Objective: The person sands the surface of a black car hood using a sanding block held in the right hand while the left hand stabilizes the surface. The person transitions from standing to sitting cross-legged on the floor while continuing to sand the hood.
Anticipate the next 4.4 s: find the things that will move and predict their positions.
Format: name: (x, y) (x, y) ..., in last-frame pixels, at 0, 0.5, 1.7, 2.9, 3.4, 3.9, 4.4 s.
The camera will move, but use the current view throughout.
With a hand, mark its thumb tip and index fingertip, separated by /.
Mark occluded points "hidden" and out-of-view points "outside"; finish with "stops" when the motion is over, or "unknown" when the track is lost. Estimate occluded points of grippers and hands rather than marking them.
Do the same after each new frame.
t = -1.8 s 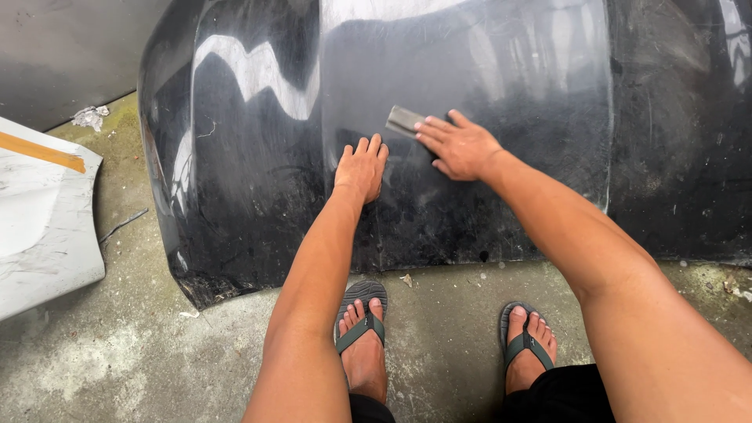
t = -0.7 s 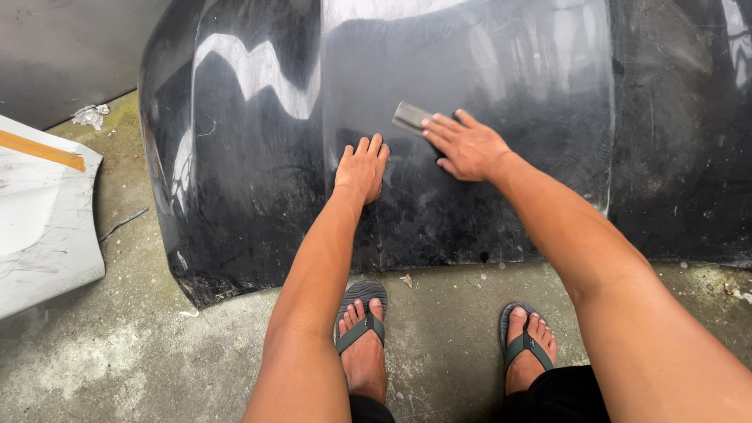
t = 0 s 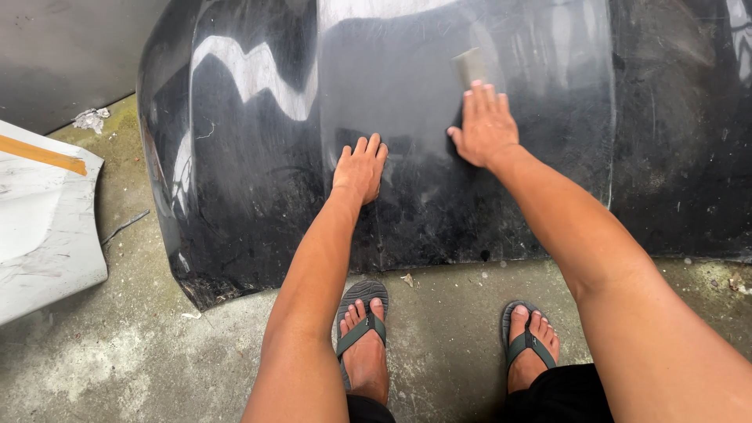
gray sanding block: (472, 71) (481, 67) (531, 71) (504, 43) (473, 55) (445, 67) (419, 77)
left hand: (373, 179)/(380, 148) (372, 180)/(381, 149) (372, 71)/(345, 45) (369, 154)/(361, 137) (608, 59)/(574, 42) (458, 88)/(438, 68) (345, 160)/(340, 118)
right hand: (450, 133)/(469, 94) (468, 122)/(481, 88) (508, 119)/(528, 87) (485, 115)/(503, 68) unknown

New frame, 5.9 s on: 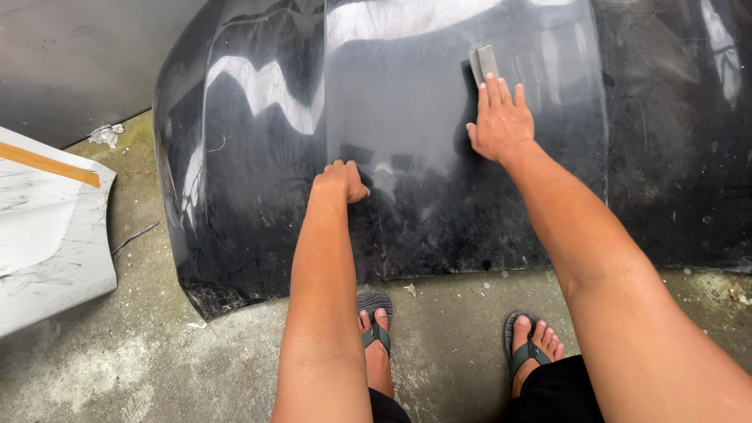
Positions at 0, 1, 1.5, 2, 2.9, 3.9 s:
gray sanding block: (485, 67) (537, 93) (390, 155) (526, 91) (462, 100) (403, 155)
left hand: (365, 191)/(351, 174) (373, 189)/(359, 160) (382, 189)/(370, 160) (368, 191)/(364, 165) (372, 190)/(361, 167) (375, 188)/(363, 165)
right hand: (469, 124)/(483, 84) (492, 135)/(527, 111) (415, 197)/(401, 167) (499, 140)/(523, 110) (462, 153)/(465, 117) (424, 193)/(413, 164)

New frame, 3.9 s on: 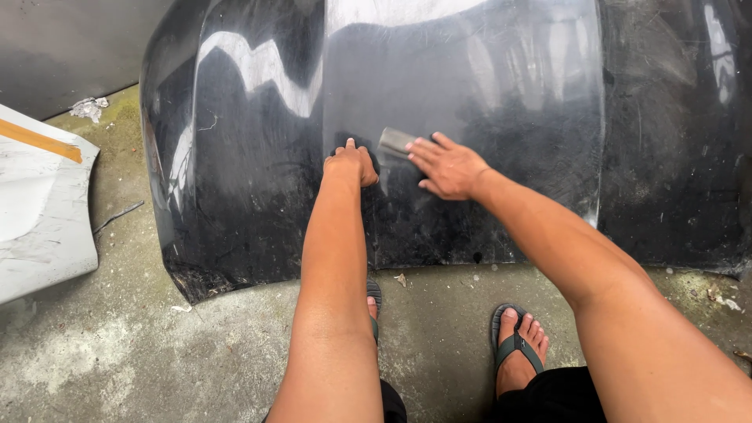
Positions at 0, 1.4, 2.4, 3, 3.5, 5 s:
gray sanding block: (401, 145) (508, 85) (484, 85) (431, 106) (519, 75) (449, 78)
right hand: (420, 185)/(410, 155) (487, 138)/(506, 106) (473, 138)/(486, 105) (439, 155)/(438, 120) (480, 119)/(510, 95) (448, 128)/(454, 98)

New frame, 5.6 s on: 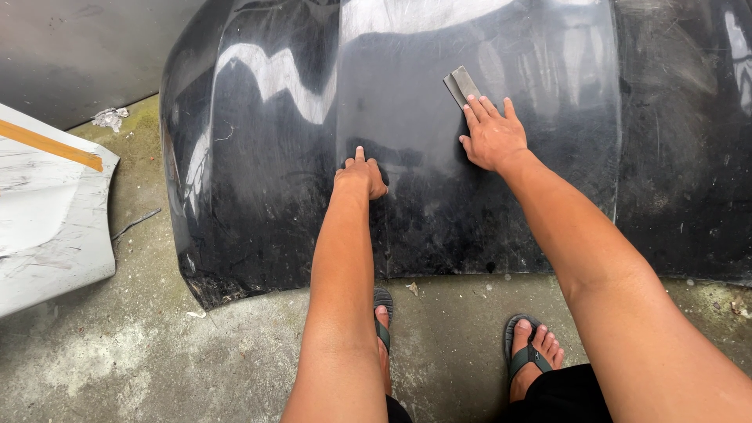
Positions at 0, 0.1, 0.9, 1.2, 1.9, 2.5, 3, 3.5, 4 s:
gray sanding block: (463, 88) (463, 88) (477, 86) (480, 90) (583, 60) (547, 100) (628, 141) (530, 129) (456, 162)
left hand: (379, 189)/(369, 165) (379, 190)/(369, 166) (381, 190)/(368, 166) (380, 189)/(365, 165) (348, 184)/(328, 145) (366, 201)/(345, 140) (433, 208)/(432, 125) (416, 257)/(406, 189) (402, 235)/(396, 189)
right hand: (462, 138)/(467, 108) (462, 139)/(467, 108) (470, 138)/(478, 107) (475, 142)/(481, 111) (559, 130)/(576, 82) (542, 171)/(550, 112) (618, 207)/(627, 145) (526, 185)/(530, 142) (448, 219)/(454, 181)

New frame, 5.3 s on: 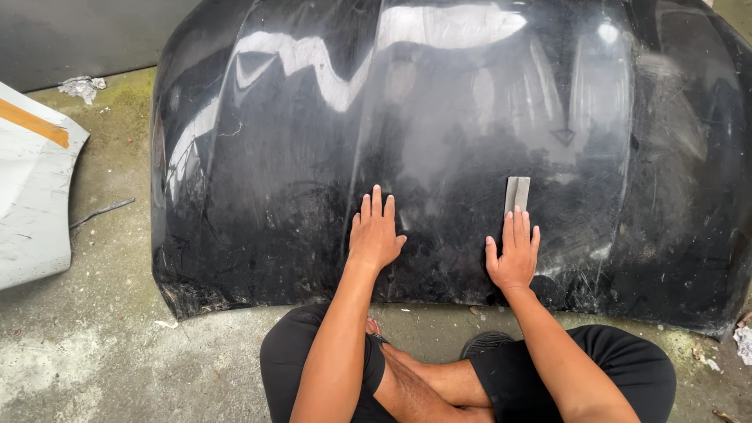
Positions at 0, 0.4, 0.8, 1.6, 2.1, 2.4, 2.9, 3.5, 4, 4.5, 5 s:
gray sanding block: (517, 197) (518, 199) (517, 199) (518, 198) (518, 198) (518, 197) (527, 182) (443, 128) (457, 126) (443, 135) (460, 123)
right hand: (488, 236)/(508, 213) (489, 236)/(508, 214) (488, 236)/(508, 214) (488, 236)/(508, 214) (489, 237)/(509, 214) (489, 236)/(508, 214) (489, 222)/(516, 196) (442, 170)/(442, 145) (450, 171)/(457, 144) (441, 182)/(446, 152) (438, 174)/(451, 141)

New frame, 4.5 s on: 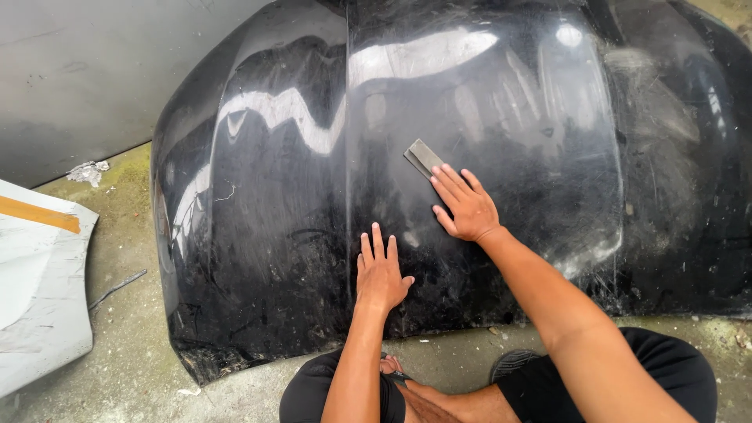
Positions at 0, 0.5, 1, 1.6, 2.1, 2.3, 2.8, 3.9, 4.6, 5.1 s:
gray sanding block: (425, 161) (439, 147) (442, 152) (443, 153) (442, 153) (443, 153) (444, 160) (455, 159) (453, 157) (451, 150)
left hand: (411, 280)/(390, 240) (410, 281)/(390, 240) (410, 281)/(390, 239) (411, 281)/(390, 240) (410, 281)/(390, 240) (410, 282)/(390, 240) (410, 281)/(390, 240) (413, 276)/(384, 229) (426, 289)/(381, 238) (445, 288)/(383, 238)
right hand: (432, 207)/(431, 177) (428, 199)/(435, 165) (432, 199)/(439, 168) (428, 200)/(440, 163) (426, 201)/(434, 164) (427, 202)/(438, 162) (427, 201)/(437, 165) (440, 191)/(450, 160) (439, 190)/(446, 161) (436, 185)/(443, 154)

